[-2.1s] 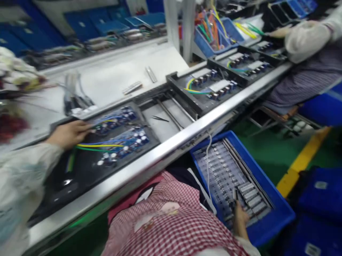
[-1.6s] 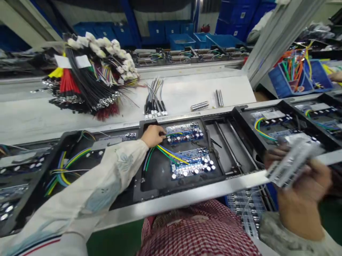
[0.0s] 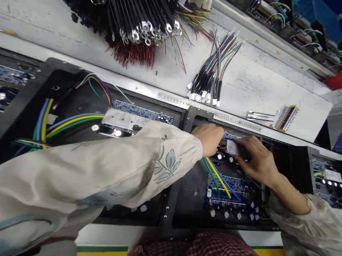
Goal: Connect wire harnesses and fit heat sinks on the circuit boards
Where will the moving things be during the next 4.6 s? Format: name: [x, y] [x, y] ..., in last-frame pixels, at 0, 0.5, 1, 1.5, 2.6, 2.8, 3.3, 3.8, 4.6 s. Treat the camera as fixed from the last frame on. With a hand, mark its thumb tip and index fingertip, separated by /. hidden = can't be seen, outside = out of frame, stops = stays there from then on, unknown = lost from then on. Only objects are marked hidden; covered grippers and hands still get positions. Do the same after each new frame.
left hand: [210, 146]/[217, 140] [209, 145]/[228, 140] [204, 143]/[221, 144] [204, 143]/[223, 143] [207, 145]/[225, 146] [207, 145]/[224, 146] [208, 145]/[224, 146] [209, 146]/[224, 147] [211, 146]/[226, 148]
right hand: [233, 154]/[231, 140] [246, 157]/[240, 139] [255, 156]/[247, 144] [268, 161]/[254, 157] [249, 156]/[239, 142] [250, 156]/[239, 143] [248, 155]/[238, 142] stops

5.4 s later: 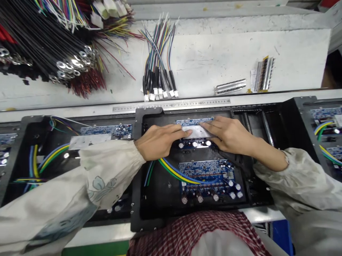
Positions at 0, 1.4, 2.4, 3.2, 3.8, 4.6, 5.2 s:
left hand: [172, 138]/[189, 134] [183, 136]/[192, 134] [180, 136]/[195, 135] [180, 134]/[195, 135] [181, 134]/[188, 135] [180, 134]/[192, 136] [177, 135]/[192, 135]
right hand: [211, 136]/[200, 124] [215, 135]/[204, 125] [214, 135]/[205, 127] [212, 136]/[205, 128] [208, 136]/[206, 128] [207, 136]/[205, 128] [219, 137]/[209, 126]

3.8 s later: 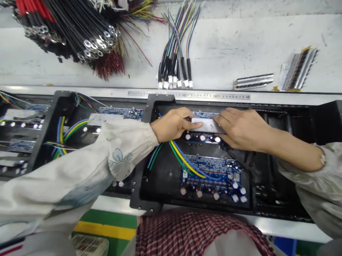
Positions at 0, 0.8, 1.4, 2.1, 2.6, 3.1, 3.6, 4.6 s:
right hand: [218, 131]/[217, 123] [216, 131]/[216, 123] [230, 134]/[221, 121] unknown

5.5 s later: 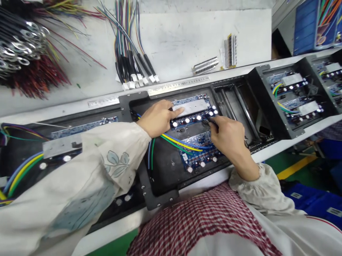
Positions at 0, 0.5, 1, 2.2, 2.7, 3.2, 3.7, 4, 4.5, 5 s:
black tweezers: [211, 121] [208, 118] [208, 118] [208, 117] [212, 105] [204, 107] [203, 106] [219, 105] [212, 107] [213, 107]
left hand: [169, 117]/[181, 111] [169, 117]/[181, 112] [170, 117]/[182, 112] [170, 118]/[190, 114] [171, 116]/[189, 113] [173, 114]/[194, 106] [170, 114]/[195, 107] [168, 115]/[190, 112] stops
right hand: [212, 123]/[210, 123] [211, 122]/[209, 122] [212, 122]/[207, 118] [207, 119]/[206, 123] [209, 108]/[202, 100] [205, 109]/[199, 107] [206, 110]/[195, 102] [229, 103]/[217, 104] [220, 109]/[221, 116] [221, 105]/[216, 106]

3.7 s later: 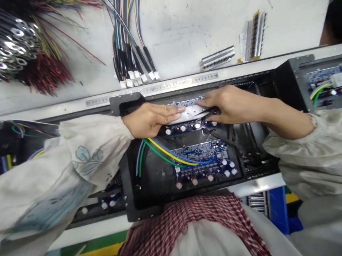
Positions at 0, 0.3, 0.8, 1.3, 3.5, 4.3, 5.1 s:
black tweezers: [204, 113] [224, 115] [216, 116] [217, 115] hidden hidden hidden
left hand: [164, 121]/[189, 117] [161, 121]/[186, 121] [160, 122]/[186, 119] [163, 124]/[187, 119] [166, 125]/[185, 120] [162, 124]/[184, 121] [166, 123]/[182, 117]
right hand: [207, 118]/[197, 107] [237, 114]/[222, 112] [225, 120]/[227, 127] [227, 114]/[223, 113] [225, 115]/[229, 123] [219, 126]/[225, 128] [213, 127]/[223, 132]

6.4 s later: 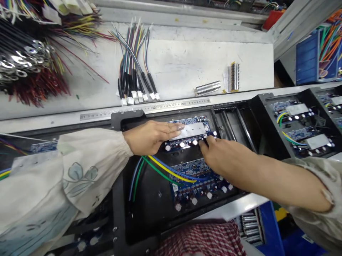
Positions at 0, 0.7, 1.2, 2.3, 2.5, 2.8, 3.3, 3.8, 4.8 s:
black tweezers: hidden [212, 152] [216, 155] [201, 143] [200, 142] [198, 143] [222, 122] [197, 133] [198, 133]
right hand: [217, 154]/[206, 153] [218, 166]/[207, 149] [226, 165]/[217, 158] [201, 155]/[196, 148] [199, 155]/[196, 149] [197, 153]/[195, 150] [227, 128]/[213, 124] [200, 135]/[196, 128] [200, 135]/[192, 127]

